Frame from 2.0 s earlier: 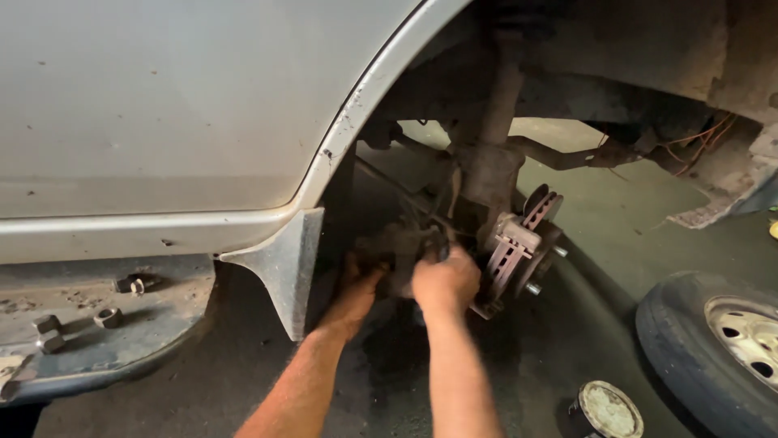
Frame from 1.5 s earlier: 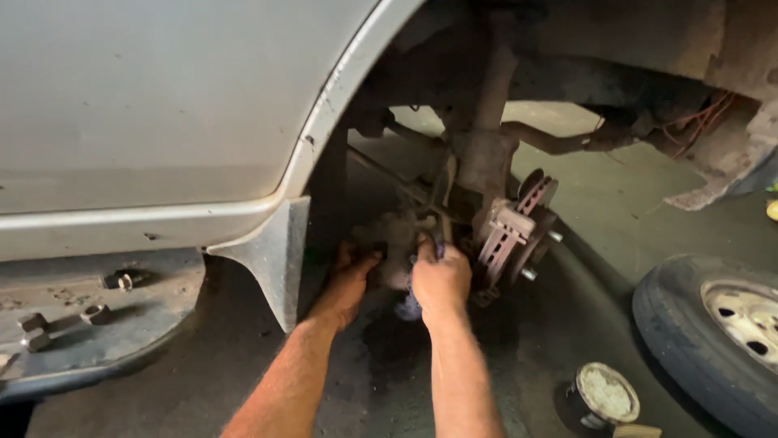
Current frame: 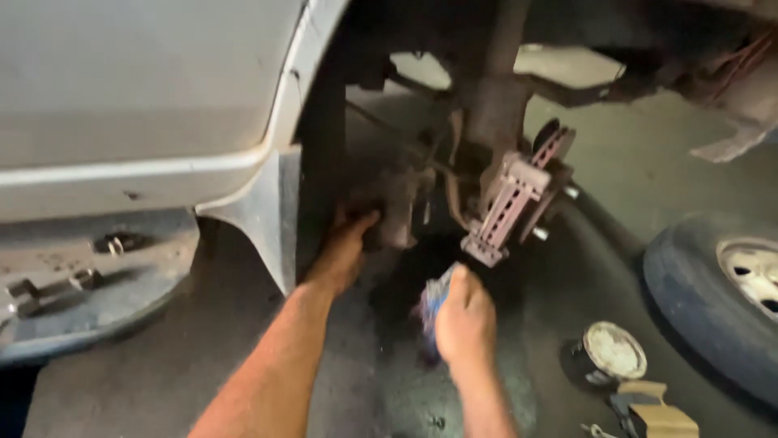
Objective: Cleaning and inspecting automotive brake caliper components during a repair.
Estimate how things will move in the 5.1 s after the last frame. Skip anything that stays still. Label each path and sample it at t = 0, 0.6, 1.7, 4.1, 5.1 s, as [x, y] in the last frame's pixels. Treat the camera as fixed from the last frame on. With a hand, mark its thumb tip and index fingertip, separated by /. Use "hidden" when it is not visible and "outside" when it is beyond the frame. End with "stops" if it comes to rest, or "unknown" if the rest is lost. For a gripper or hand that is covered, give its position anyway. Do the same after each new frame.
rusty brake caliper: [391, 204] [388, 207] [391, 208] [385, 230] [396, 213]
blue cleaning rag: [433, 314] [429, 205] outside hidden hidden
left hand: [373, 220]/[365, 199] [372, 217]/[359, 198] [373, 210]/[387, 207] [366, 235]/[368, 233] [376, 222]/[373, 211]
right hand: [456, 273]/[437, 287] [413, 209]/[456, 190] [439, 435]/[444, 431] unknown

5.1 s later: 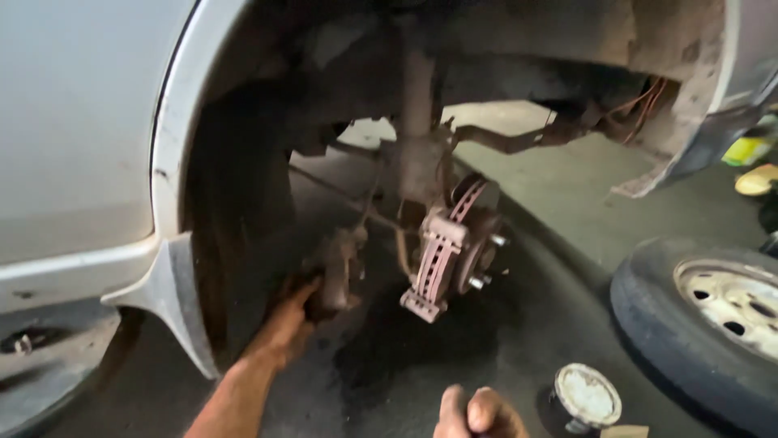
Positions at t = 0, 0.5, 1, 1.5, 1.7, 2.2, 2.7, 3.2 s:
rusty brake caliper: [337, 270] [329, 275] [326, 283] [333, 283] stops
small cylindrical caliper bushing: hidden hidden [452, 416] [371, 309] [366, 303] [361, 287] hidden hidden
left hand: [314, 283]/[315, 270] [309, 284]/[312, 280] [302, 294]/[309, 288] [312, 301]/[310, 289] [311, 301]/[301, 281] [316, 299]/[311, 287] [316, 303]/[314, 289] [323, 299]/[316, 286]

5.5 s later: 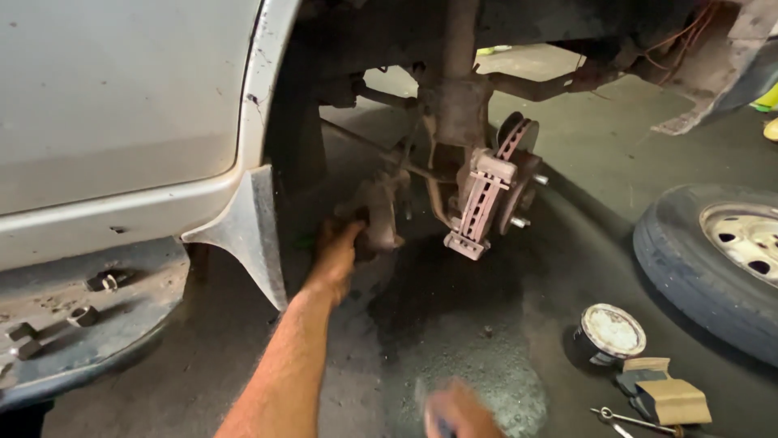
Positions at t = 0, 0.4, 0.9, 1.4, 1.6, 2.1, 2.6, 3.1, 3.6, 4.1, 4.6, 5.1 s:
rusty brake caliper: [377, 212] [372, 214] [371, 224] [369, 204] [361, 215] [343, 220] [358, 211] [360, 213] [354, 207] [360, 209] [377, 213] [375, 216]
blue cleaning rag: [440, 423] [412, 333] [413, 207] hidden hidden hidden hidden hidden hidden hidden hidden hidden
white grease tub lid: [613, 330] [613, 330] [613, 330] [613, 330] [613, 330] [605, 314] [585, 319] [633, 313] [598, 311] stops
left hand: [359, 224]/[352, 218] [347, 222]/[356, 217] [349, 238]/[351, 228] [340, 229]/[356, 222] [343, 229]/[350, 221] [328, 239]/[338, 231] [348, 228]/[346, 218] [349, 224]/[350, 214] [338, 221]/[345, 214] [344, 225]/[356, 220] [364, 225]/[371, 217] [361, 226]/[363, 218]
right hand: [430, 384]/[430, 370] [406, 306]/[418, 294] [399, 210]/[442, 196] outside/[444, 416] [579, 371]/[582, 353] [564, 335]/[581, 295] [561, 340]/[563, 302] [618, 283]/[637, 298] [604, 374]/[574, 341] [623, 270]/[579, 268] [512, 145]/[471, 150] [483, 142]/[452, 154]

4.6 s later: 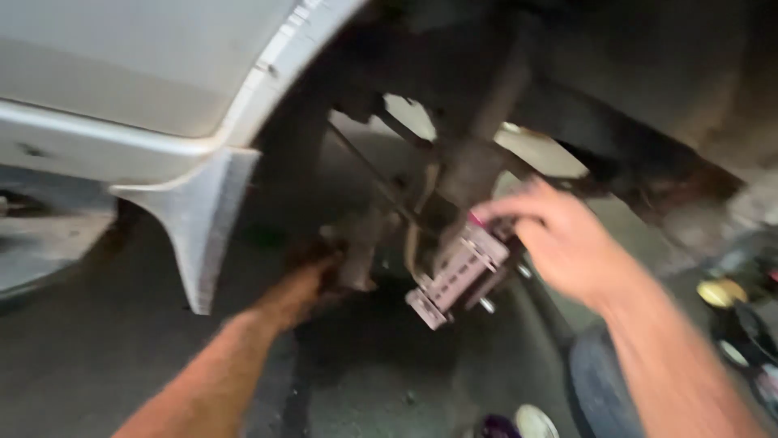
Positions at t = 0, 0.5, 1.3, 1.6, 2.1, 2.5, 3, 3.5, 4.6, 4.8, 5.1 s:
rusty brake caliper: [356, 249] [353, 252] [348, 256] [347, 256] [359, 250] [355, 246] [346, 239] [345, 240] [352, 242] [360, 234] [354, 237]
left hand: [339, 258]/[348, 251] [335, 258]/[339, 249] [329, 258]/[329, 247] [328, 257]/[332, 250] [332, 253]/[336, 242] [332, 247]/[325, 224] [325, 236]/[323, 217] [326, 236]/[318, 217] [333, 244]/[329, 224] [342, 240]/[344, 225] [340, 234]/[341, 219]
right hand: [526, 236]/[483, 225] [494, 220]/[459, 220] [490, 225]/[463, 227] [484, 227]/[456, 230] [460, 247]/[428, 243] [432, 294]/[395, 277] [433, 284]/[401, 276] [427, 283]/[394, 276] [513, 209]/[471, 202] [608, 251]/[588, 235] outside/[539, 428]

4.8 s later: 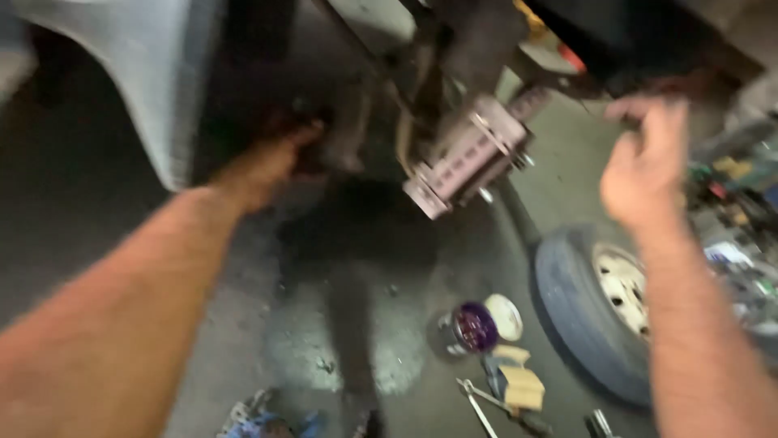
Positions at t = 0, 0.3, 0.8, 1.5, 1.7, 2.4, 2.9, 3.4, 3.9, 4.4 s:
rusty brake caliper: [344, 125] [356, 130] [349, 121] [301, 111] [285, 116] [286, 107] [290, 120] [295, 123] [308, 125] [323, 121]
left hand: [324, 129]/[323, 115] [323, 121]/[320, 106] [320, 121]/[317, 108] [309, 113]/[287, 92] [311, 111]/[298, 91] [311, 111]/[292, 91] [312, 123]/[291, 97] [314, 132]/[306, 114] [318, 140]/[312, 127] [321, 138]/[321, 126]
right hand: [614, 159]/[599, 140] [516, 350]/[496, 325] [513, 335]/[495, 331] [406, 188]/[384, 158] [408, 183]/[386, 160] [414, 183]/[391, 172] [512, 100]/[470, 81] [494, 116]/[460, 95] [487, 112]/[457, 67] [512, 127]/[482, 69]

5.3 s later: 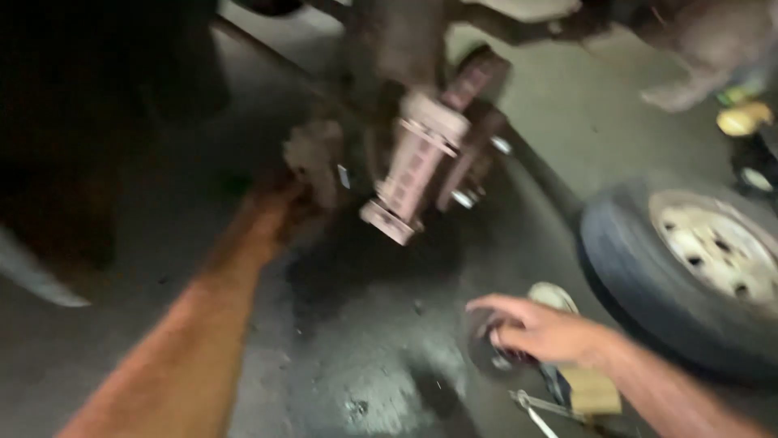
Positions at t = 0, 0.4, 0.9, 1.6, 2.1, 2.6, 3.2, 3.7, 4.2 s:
rusty brake caliper: [316, 162] [356, 159] [372, 158] stops
metal caliper guide pin bolt: hidden outside outside [395, 397] [377, 297] [427, 269] [434, 281] [422, 269] [439, 290]
left hand: [305, 182]/[306, 174] [309, 168]/[315, 160] outside/[366, 437] [393, 405]/[384, 391] [358, 311]/[329, 285] [372, 285]/[356, 282] [367, 308]/[357, 272] [356, 271]/[342, 287] [364, 320]/[357, 298]
right hand: [493, 338]/[467, 308] [552, 389]/[525, 344] [542, 382]/[510, 342] [524, 380]/[504, 349] [445, 383]/[395, 262] [416, 358]/[421, 264] [458, 337]/[427, 260] [386, 350]/[405, 257] [387, 361]/[390, 289]

